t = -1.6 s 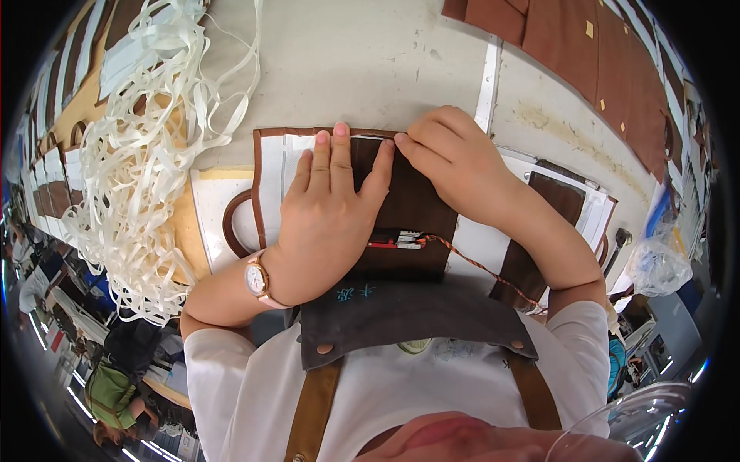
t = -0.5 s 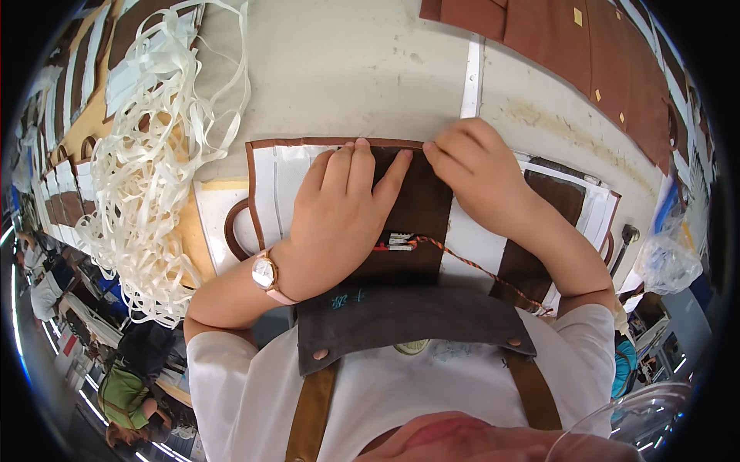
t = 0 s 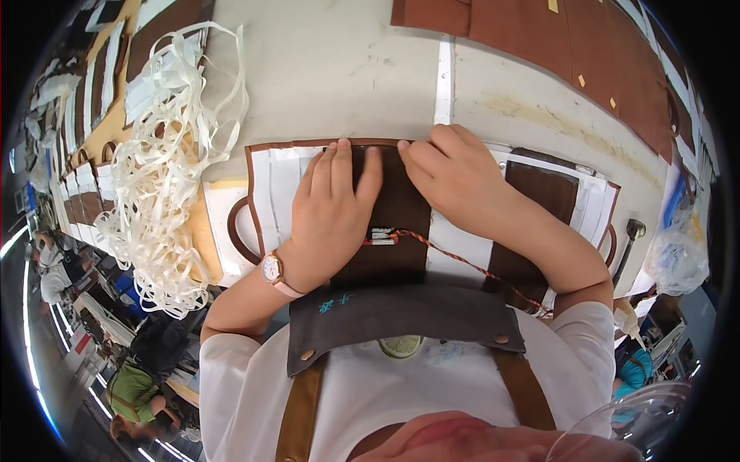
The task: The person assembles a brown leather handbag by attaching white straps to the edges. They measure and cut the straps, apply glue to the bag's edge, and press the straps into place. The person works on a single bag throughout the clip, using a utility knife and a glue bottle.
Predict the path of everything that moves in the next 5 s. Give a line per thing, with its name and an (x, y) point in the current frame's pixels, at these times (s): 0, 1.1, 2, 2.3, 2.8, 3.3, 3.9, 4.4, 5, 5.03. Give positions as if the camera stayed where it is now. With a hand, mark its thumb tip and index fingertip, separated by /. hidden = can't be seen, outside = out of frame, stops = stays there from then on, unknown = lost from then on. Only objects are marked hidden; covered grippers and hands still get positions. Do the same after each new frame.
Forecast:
brown and white striped handbag panel: (445, 231) (453, 223) (453, 230) (456, 225) (454, 222) (459, 218) (467, 217) (468, 220) (468, 230) (465, 230)
left hand: (360, 184)/(381, 148) (402, 193)/(423, 152) (400, 189)/(416, 144) (394, 189)/(414, 143) (398, 196)/(416, 150) (408, 177)/(429, 144) (441, 188)/(461, 147) (455, 198)/(474, 151) (452, 190)/(463, 146) (450, 191)/(461, 148)
right hand: (428, 180)/(427, 173) (441, 147)/(436, 142) (446, 184)/(436, 163) (451, 171)/(436, 155) (459, 173)/(444, 152) (483, 178)/(471, 160) (503, 167)/(506, 159) (505, 184)/(501, 161) (504, 176)/(494, 154) (501, 173)/(490, 152)

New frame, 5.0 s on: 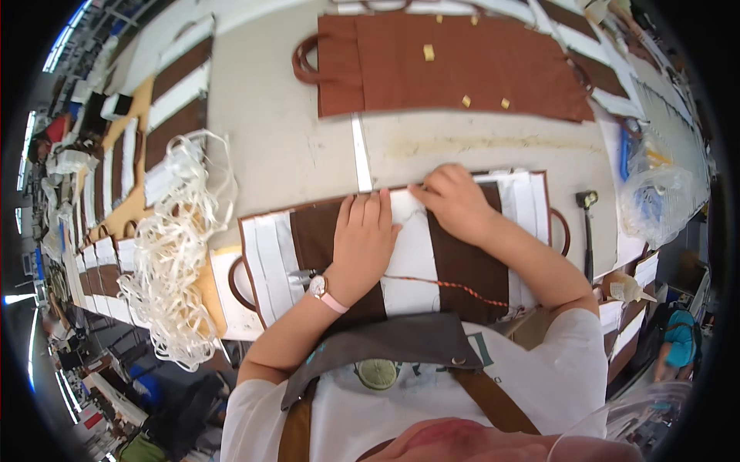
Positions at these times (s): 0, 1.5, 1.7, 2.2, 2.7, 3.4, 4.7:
brown and white striped handbag panel: (408, 254) (397, 250) (412, 258) (404, 254) (401, 260) (397, 260) (385, 252)
red and black thread snips with cord: (302, 277) (314, 273) (370, 278) (619, 248) (575, 219) (577, 238) (577, 238)
left hand: (394, 230)/(387, 193) (356, 307)/(363, 299) (370, 306)/(378, 284) (370, 320)/(369, 272) (309, 324)/(330, 299) (305, 329)/(319, 305) outside
right hand: (430, 204)/(415, 190) (333, 277)/(325, 284) (395, 280)/(388, 283) (618, 263)/(610, 253) (568, 219)/(578, 204) (503, 216)/(509, 172) (463, 184)/(473, 171)

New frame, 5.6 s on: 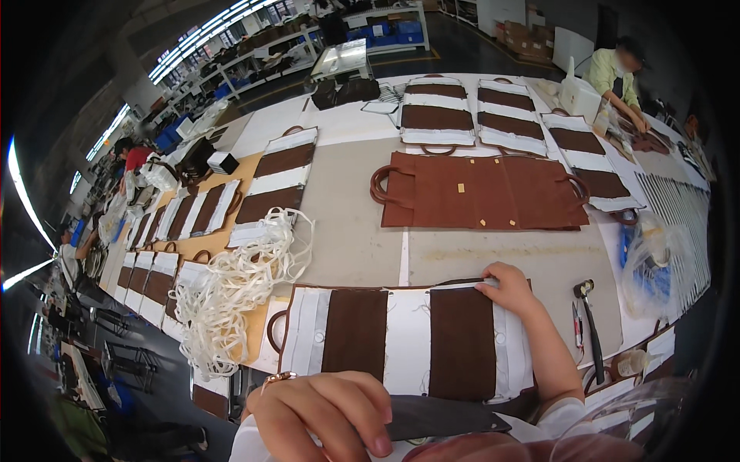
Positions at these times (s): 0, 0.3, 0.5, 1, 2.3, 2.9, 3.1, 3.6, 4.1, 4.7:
brown and white striped handbag panel: (408, 342) (406, 342) (409, 340) (405, 333) (414, 324) stops
left hand: outside outside outside/(334, 460) (444, 386)/(468, 375) (452, 353)/(477, 318) (439, 342)/(452, 305) (439, 340)/(451, 304) (427, 318)/(437, 290) (437, 317)/(443, 291) (434, 311)/(451, 294)
right hand: (479, 288)/(486, 279) (477, 288)/(484, 279) (482, 288)/(489, 279) (491, 290)/(490, 279) (485, 292)/(484, 284) (467, 292)/(461, 283) (464, 295)/(456, 287) (460, 304)/(453, 295) (470, 296)/(459, 284) (472, 306)/(468, 296)

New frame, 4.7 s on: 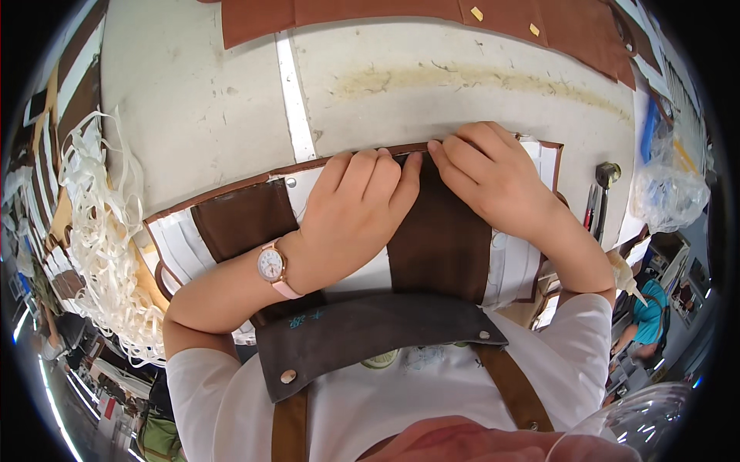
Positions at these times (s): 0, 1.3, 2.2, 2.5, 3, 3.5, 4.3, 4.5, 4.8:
brown and white striped handbag panel: (353, 233) (362, 228) (376, 224) (375, 226) (378, 223) (386, 219) (390, 209) stops
left hand: (382, 191)/(413, 157) (410, 190)/(443, 153) (440, 200)/(474, 157) (440, 190)/(471, 152) (432, 184)/(464, 151) (437, 190)/(470, 151) (461, 169)/(488, 152) (455, 166)/(495, 151) (458, 165)/(506, 152)
right hand: (454, 178)/(447, 161) (478, 177)/(472, 157) (487, 151)/(487, 140) (486, 154)/(488, 144) (499, 174)/(499, 159) (514, 152)/(511, 144) (527, 159)/(522, 141) (531, 158)/(529, 143) (535, 174)/(528, 157)

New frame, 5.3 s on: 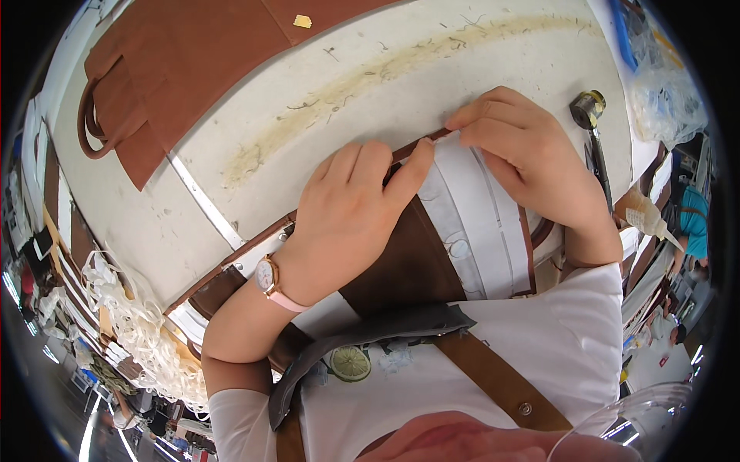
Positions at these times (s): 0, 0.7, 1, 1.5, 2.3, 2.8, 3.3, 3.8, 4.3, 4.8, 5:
brown and white striped handbag panel: (327, 254) (327, 255) (326, 254) (318, 258) (316, 245) (324, 236) (330, 241) (315, 246) stops
translucent glue bottle with nozzle: (642, 213) (642, 213) (642, 213) (642, 213) (637, 196) (674, 308) (688, 300) (601, 251) (598, 322) (572, 397) (562, 379)
left hand: (383, 186)/(425, 148) (384, 186)/(428, 149) (380, 183)/(424, 148) (387, 172)/(413, 149) (381, 141)/(402, 122) (423, 95)/(418, 83) (431, 110)/(439, 88) (551, 370)/(592, 388) (547, 373)/(578, 392) (530, 456)/(557, 434) (537, 452)/(534, 437)
right hand: (488, 149)/(472, 140) (488, 181)/(479, 167) (485, 188)/(482, 175) (462, 160)/(471, 159) (638, 202)/(642, 181) (675, 320)/(695, 281) unknown

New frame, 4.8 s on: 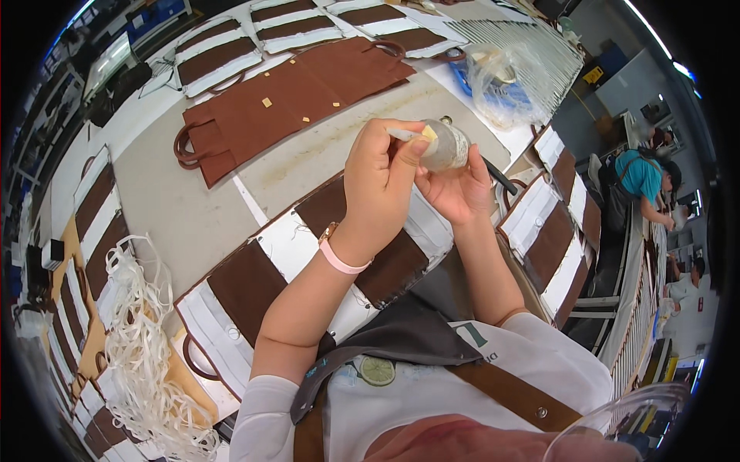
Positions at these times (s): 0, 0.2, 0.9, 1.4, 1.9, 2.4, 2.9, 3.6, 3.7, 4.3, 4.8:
translucent glue bottle with nozzle: (441, 146) (440, 157) (433, 174) (434, 166) (434, 167) (437, 167) (442, 188) (452, 158) (441, 134) (427, 101) hidden
left hand: (420, 141)/(419, 130) (428, 144)/(417, 142) (421, 134)/(398, 150) (402, 116)/(392, 137) (400, 114)/(392, 136) (393, 115)/(390, 134) (406, 130)/(409, 140) (381, 169)/(371, 147) (379, 171)/(366, 149) (383, 172)/(367, 152) (386, 172)/(368, 152)
right hand: (482, 143)/(431, 126) (468, 140)/(425, 136) (464, 150)/(419, 152) (467, 183)/(448, 155) (468, 180)/(452, 160) (470, 179)/(450, 153) (457, 195)/(426, 183) (457, 179)/(446, 139) (451, 155)/(433, 120) (439, 114)/(408, 102) (465, 100)/(437, 85)

